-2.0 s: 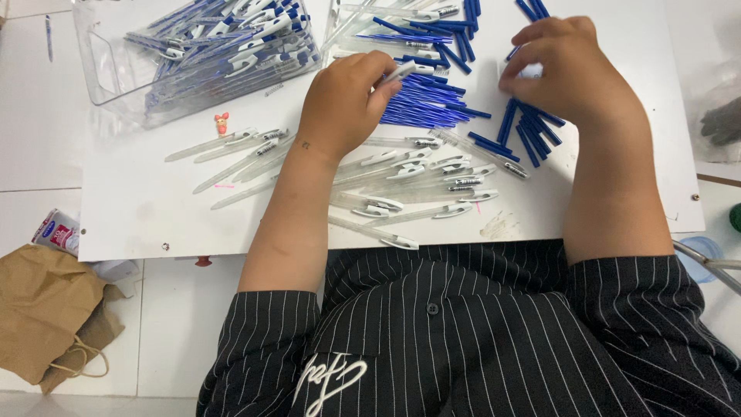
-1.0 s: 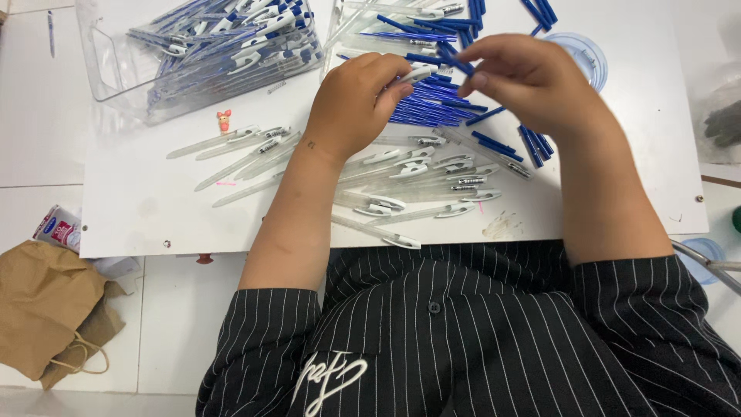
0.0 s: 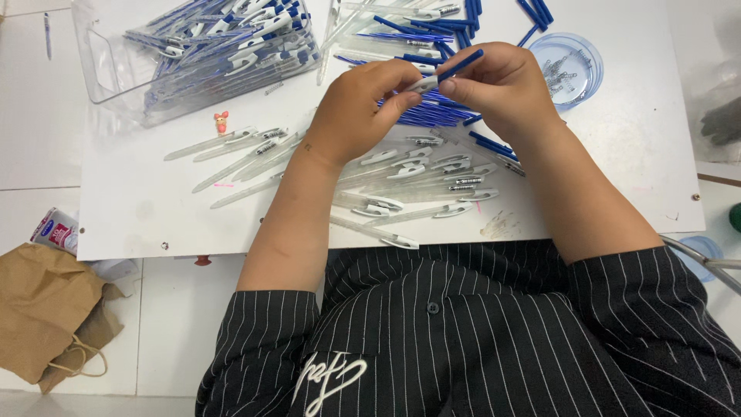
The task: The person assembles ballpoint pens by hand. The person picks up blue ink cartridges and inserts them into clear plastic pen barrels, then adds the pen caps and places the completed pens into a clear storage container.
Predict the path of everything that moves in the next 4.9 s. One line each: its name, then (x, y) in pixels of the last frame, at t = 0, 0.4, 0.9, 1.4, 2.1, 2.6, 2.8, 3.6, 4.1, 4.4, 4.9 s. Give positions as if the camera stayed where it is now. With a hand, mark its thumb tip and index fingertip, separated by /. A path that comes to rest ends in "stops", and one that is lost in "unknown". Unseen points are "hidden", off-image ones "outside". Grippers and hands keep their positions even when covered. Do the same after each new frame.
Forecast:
clear pen barrel with white clip: (403, 93) (403, 91) (404, 84) (411, 81) (418, 83) (422, 86) (424, 87) hidden hidden hidden hidden
clear pen barrel with white clip: (401, 140) (401, 140) (401, 140) (401, 140) (401, 140) (401, 140) (401, 140) (401, 140) (401, 140) (403, 141) (409, 90)
left hand: (416, 96)/(413, 96) (410, 94)/(409, 91) (412, 86)/(419, 77) (411, 96)/(418, 49) (409, 92)/(419, 84) (415, 97)/(403, 111) (418, 96)/(405, 110) (226, 27)/(228, 10) (394, 133)/(388, 129) (392, 142)/(396, 141) (393, 97)/(399, 96)
right hand: (440, 86)/(440, 73) (461, 66)/(461, 61) (462, 74)/(453, 72) (461, 58)/(452, 63) (465, 55)/(465, 80) (469, 46)/(474, 101) (470, 45)/(478, 108) (524, 19)/(520, 31) (527, 26)/(527, 35) (554, 27)/(554, 35) (544, 66)/(555, 61)

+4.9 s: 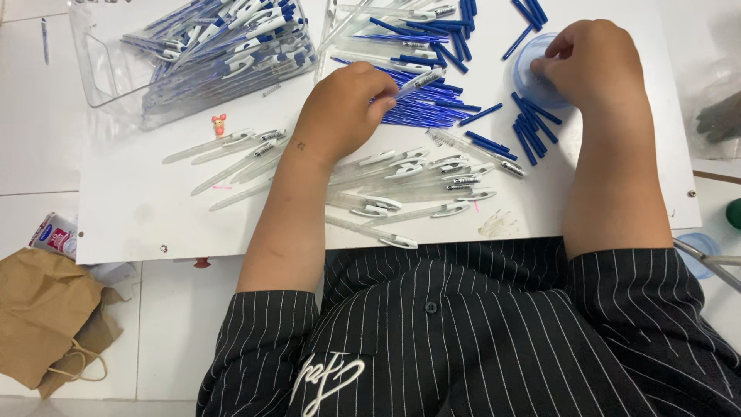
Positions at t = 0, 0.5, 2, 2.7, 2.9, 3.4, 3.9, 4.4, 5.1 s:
clear pen barrel with white clip: (403, 90) (407, 81) (402, 64) (390, 55) (388, 60) (401, 72) (393, 71) (391, 68) (397, 73)
thin blue ink cartridge: hidden hidden hidden (474, 29) (474, 34) (409, 67) (393, 71) (391, 68) (395, 74)
dark blue pen plunger tube: hidden hidden hidden hidden hidden hidden (450, 58) (471, 43) (459, 62)
left hand: (388, 98)/(395, 97) (391, 91)/(399, 91) (387, 77)/(398, 73) (371, 68)/(382, 62) (371, 68)/(381, 66) (391, 84)/(394, 79) (381, 82)/(381, 78) (378, 80)/(381, 76) (383, 82)/(387, 78)
right hand: (538, 65)/(548, 61) (549, 22)/(547, 35) (425, 115)/(425, 98) (519, 29)/(510, 27) (516, 30)/(511, 30) (462, 59)/(462, 10) (461, 67)/(463, 60) (498, 53)/(501, 47) (475, 60)/(470, 56)

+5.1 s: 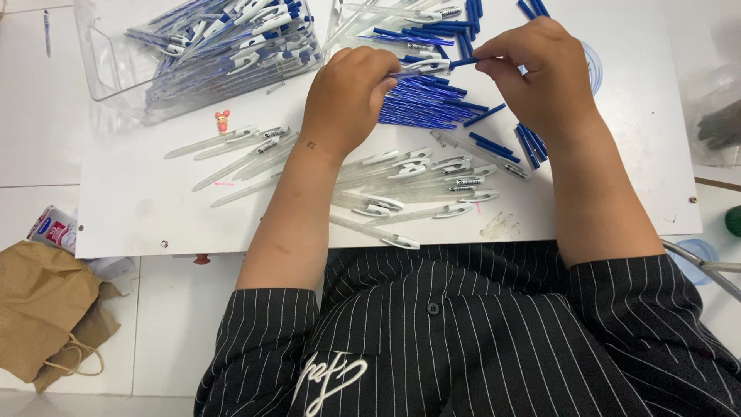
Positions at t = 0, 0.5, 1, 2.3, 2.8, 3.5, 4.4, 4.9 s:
clear pen barrel with white clip: (404, 71) (413, 76) (420, 80) (422, 87) (419, 84) (320, 19) hidden hidden
thin blue ink cartridge: (402, 72) (411, 77) (415, 82) (418, 88) (415, 86) hidden hidden hidden
clear pen barrel with white clip: (372, 232) (372, 232) (372, 232) (372, 232) (372, 232) (372, 232) (372, 232) (425, 212)
left hand: (389, 80)/(394, 76) (401, 85)/(403, 82) (408, 92)/(419, 70) (412, 98)/(417, 96) (408, 96)/(418, 91) (309, 21)/(312, 6) (361, 134)/(348, 104) (422, 229)/(427, 163)
right hand: (482, 60)/(477, 56) (471, 60)/(469, 72) (475, 61)/(469, 69) (470, 40)/(484, 104) (472, 62)/(471, 74) (531, 14)/(527, 2) (512, 32)/(510, 39) (512, 29)/(520, 22)

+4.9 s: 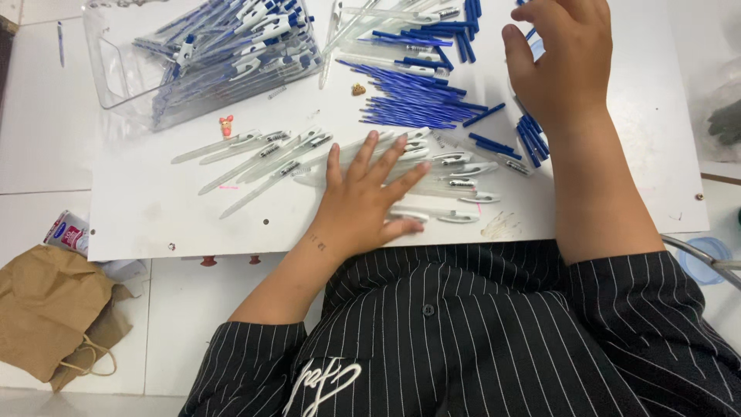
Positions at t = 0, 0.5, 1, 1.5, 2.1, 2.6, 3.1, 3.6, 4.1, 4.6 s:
clear pen barrel with white clip: (426, 213) (405, 199) (404, 198) (417, 210) (430, 89) (437, 84) (437, 82) (434, 74) (397, 67) (384, 67)
small metal spring: hidden hidden hidden hidden (492, 43) (465, 55) (463, 55) (449, 65) hidden hidden
left hand: (423, 230)/(427, 164) (408, 198)/(399, 199) (411, 195)/(405, 203) (428, 211)/(424, 209) (426, 71)/(431, 70) (438, 88)/(442, 67) (437, 83)/(442, 66) (434, 77)/(436, 61) (409, 67)/(414, 51) (397, 66)/(403, 55)
right hand: (512, 27)/(519, 20) (564, 18)/(573, 30) (551, 54)/(548, 61) (561, 12)/(555, 7) (505, 21)/(507, 23) (478, 46)/(479, 45) (473, 46)/(475, 46) (451, 70)/(451, 57) (436, 110)/(432, 110) (500, 41)/(492, 38)

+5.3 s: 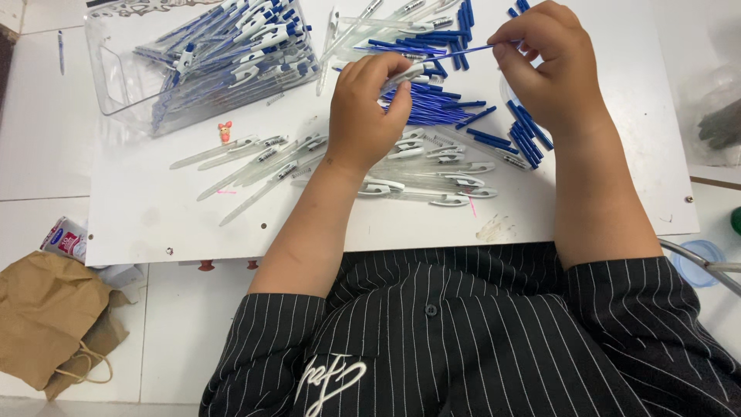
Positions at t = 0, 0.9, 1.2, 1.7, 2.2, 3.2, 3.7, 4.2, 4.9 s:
clear pen barrel with white clip: (390, 83) (391, 76) (396, 90) (406, 92) (409, 99) (413, 102) (419, 100) (421, 101) (393, 60)
thin blue ink cartridge: (459, 52) (391, 78) hidden hidden hidden hidden hidden hidden hidden
dark blue pen plunger tube: hidden hidden hidden (463, 103) (481, 59) (451, 80) hidden hidden hidden
left hand: (402, 84)/(409, 70) (405, 76)/(409, 61) (412, 89)/(417, 75) (418, 92)/(423, 77) (428, 96)/(431, 79) (422, 106)/(433, 66) (427, 108)/(433, 70) (430, 108)/(429, 79) (388, 75)/(399, 51)
right hand: (502, 49)/(490, 47) (534, 21)/(534, 18) (498, 88)/(492, 87) (468, 99)/(463, 98) (480, 63)/(481, 40) (456, 69)/(451, 97) (461, 63)/(468, 92) (463, 53)/(472, 99) (493, 32)/(478, 67)

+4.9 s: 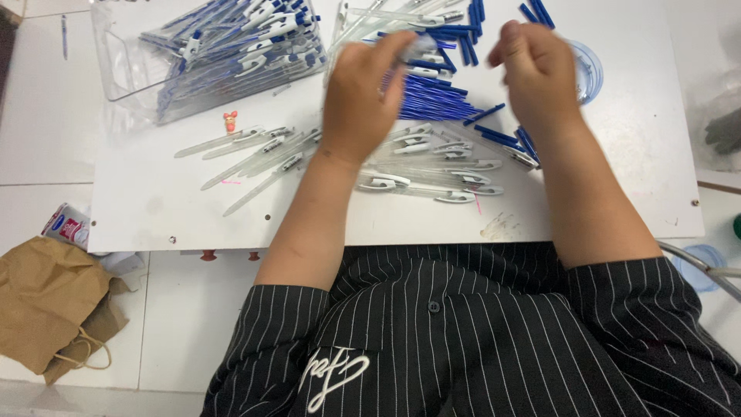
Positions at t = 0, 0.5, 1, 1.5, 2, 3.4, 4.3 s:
clear pen barrel with white clip: hidden (348, 143) (369, 126) (419, 92) (410, 85) (423, 84) (421, 82)
left hand: (400, 68)/(413, 44) (261, 5)/outside (364, 130)/(361, 131) (416, 93)/(412, 94) (407, 90)/(407, 82) (421, 87)/(428, 76) (418, 82)/(428, 72)
right hand: (509, 27)/(491, 63) (514, 34)/(521, 46) (561, 36)/(568, 48) (531, 74)/(543, 74) (557, 66)/(560, 69) (509, 51)/(508, 38) (453, 80)/(456, 57)

